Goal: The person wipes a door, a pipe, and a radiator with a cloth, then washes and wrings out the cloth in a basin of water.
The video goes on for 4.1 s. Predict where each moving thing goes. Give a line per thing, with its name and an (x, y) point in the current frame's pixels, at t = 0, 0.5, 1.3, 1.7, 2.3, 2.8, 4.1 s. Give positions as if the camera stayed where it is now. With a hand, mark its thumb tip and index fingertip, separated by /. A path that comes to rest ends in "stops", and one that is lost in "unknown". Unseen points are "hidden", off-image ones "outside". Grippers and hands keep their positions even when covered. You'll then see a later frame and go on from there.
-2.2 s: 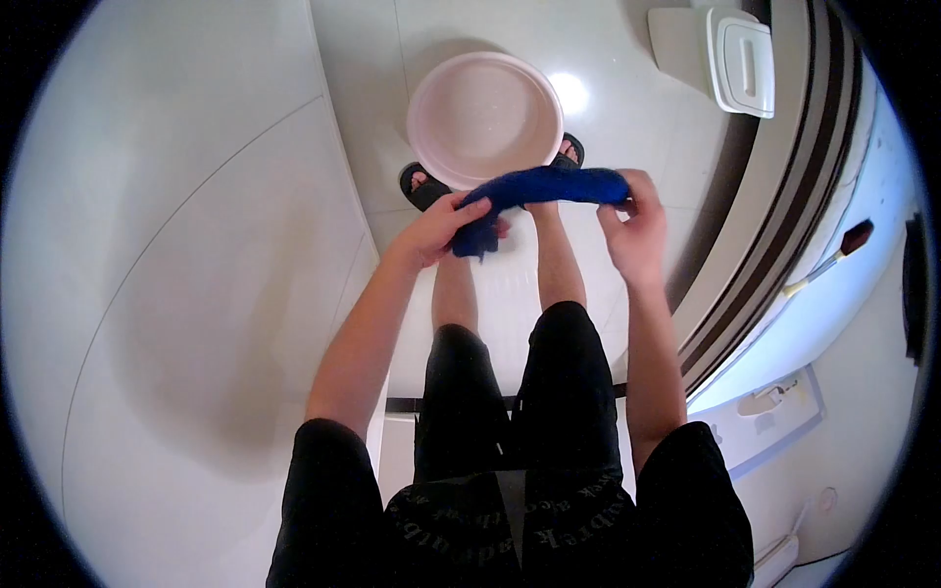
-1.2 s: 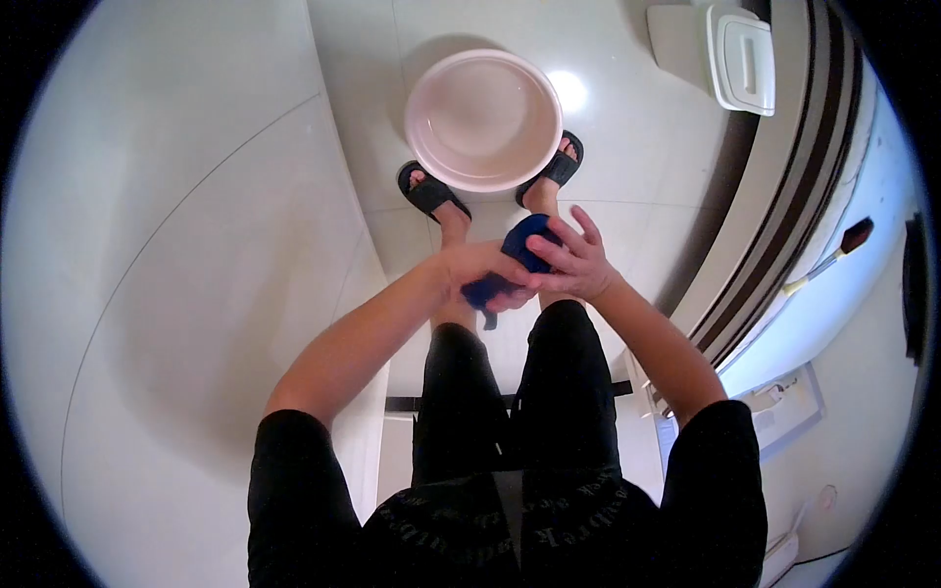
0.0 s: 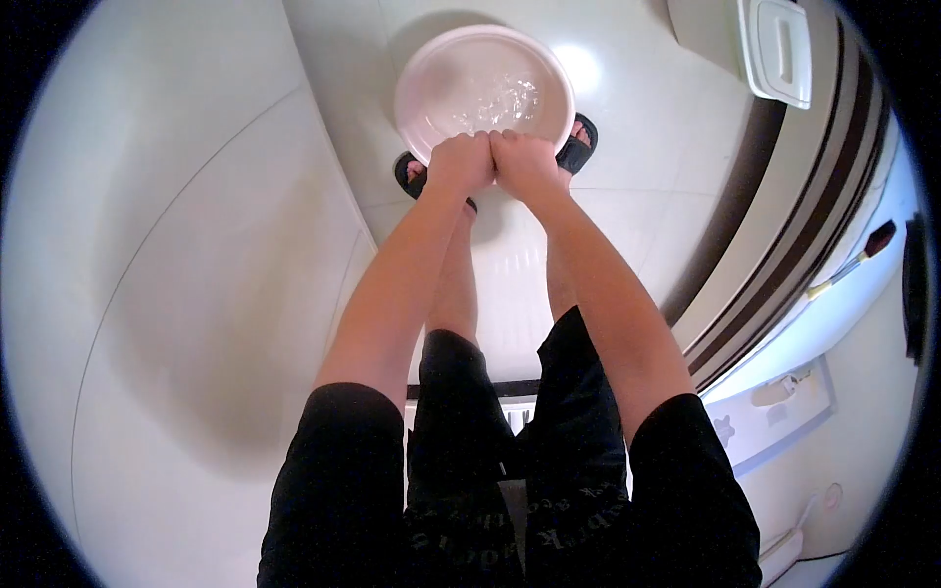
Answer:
blue cloth: (490, 177) (487, 158) (504, 232) (494, 194) (487, 167) hidden (519, 237)
left hand: (486, 165)/(478, 151) (483, 171)/(474, 155) (513, 249)/(501, 264) (508, 219)/(494, 223) (494, 184)/(475, 170) (488, 178)/(474, 162) (524, 263)/(527, 286)
right hand: (503, 163)/(500, 151) (507, 169)/(507, 156) (504, 208)/(473, 199) (506, 185)/(508, 173) (498, 169)/(499, 165) (504, 173)/(503, 168) (526, 206)/(513, 194)

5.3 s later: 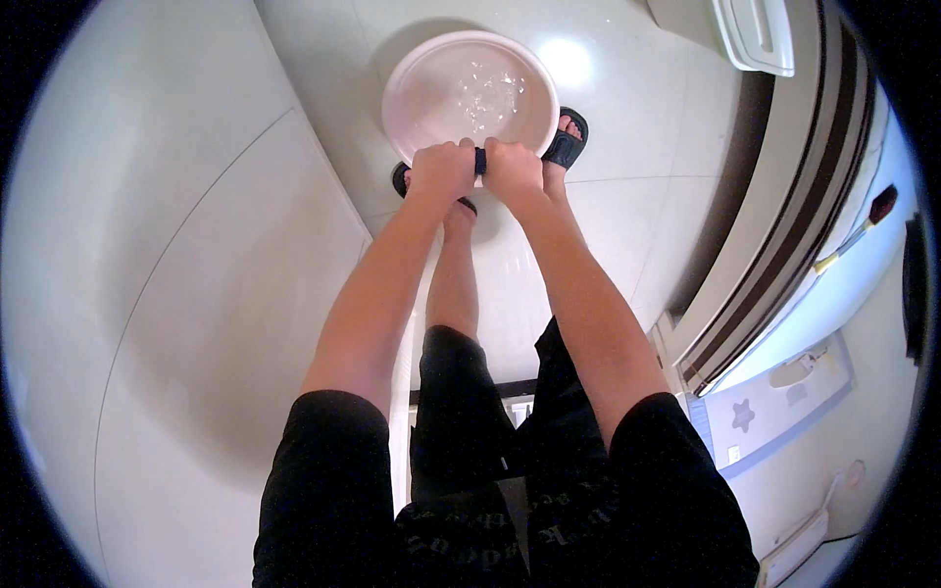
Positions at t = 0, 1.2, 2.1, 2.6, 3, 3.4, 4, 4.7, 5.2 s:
blue cloth: (479, 162) (478, 176) (335, 409) outside outside (733, 572) (723, 528) (711, 532) (667, 539)
left hand: (469, 168)/(460, 158) (469, 198)/(456, 183) (345, 471)/(308, 374) outside outside (738, 575)/(759, 568) (715, 535)/(727, 520) (707, 534)/(713, 524) (671, 544)/(672, 537)
right hand: (491, 169)/(493, 159) (486, 182)/(497, 163) (392, 425)/(395, 337) outside outside (734, 575)/(733, 565) (714, 536)/(722, 528) (706, 540)/(711, 532) (661, 540)/(661, 534)

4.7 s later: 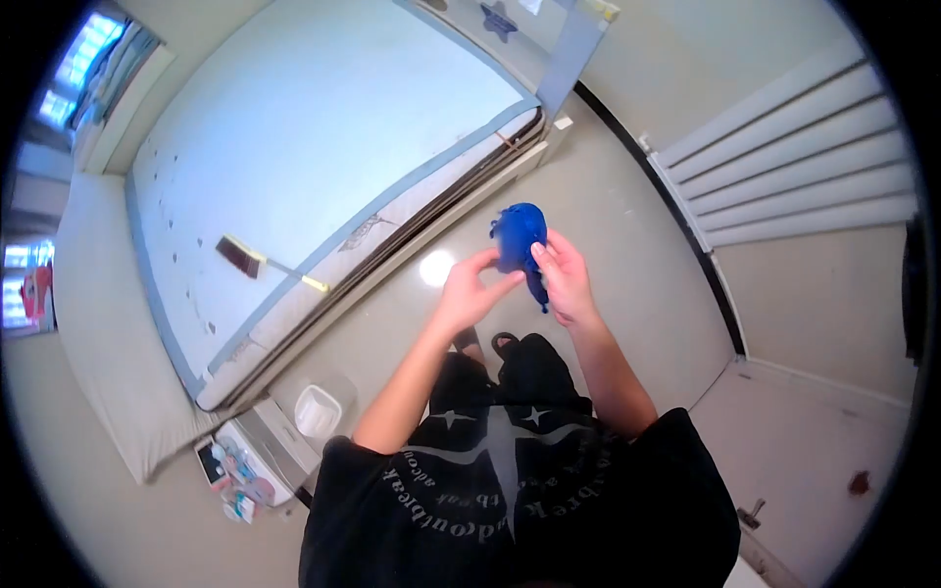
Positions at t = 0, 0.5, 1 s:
blue cloth: (520, 245) (620, 265) (709, 267)
left hand: (517, 275)/(510, 253) (624, 253)/(620, 243) (697, 229)/(690, 223)
right hand: (537, 243)/(526, 226) (628, 276)/(626, 265) (738, 293)/(735, 284)

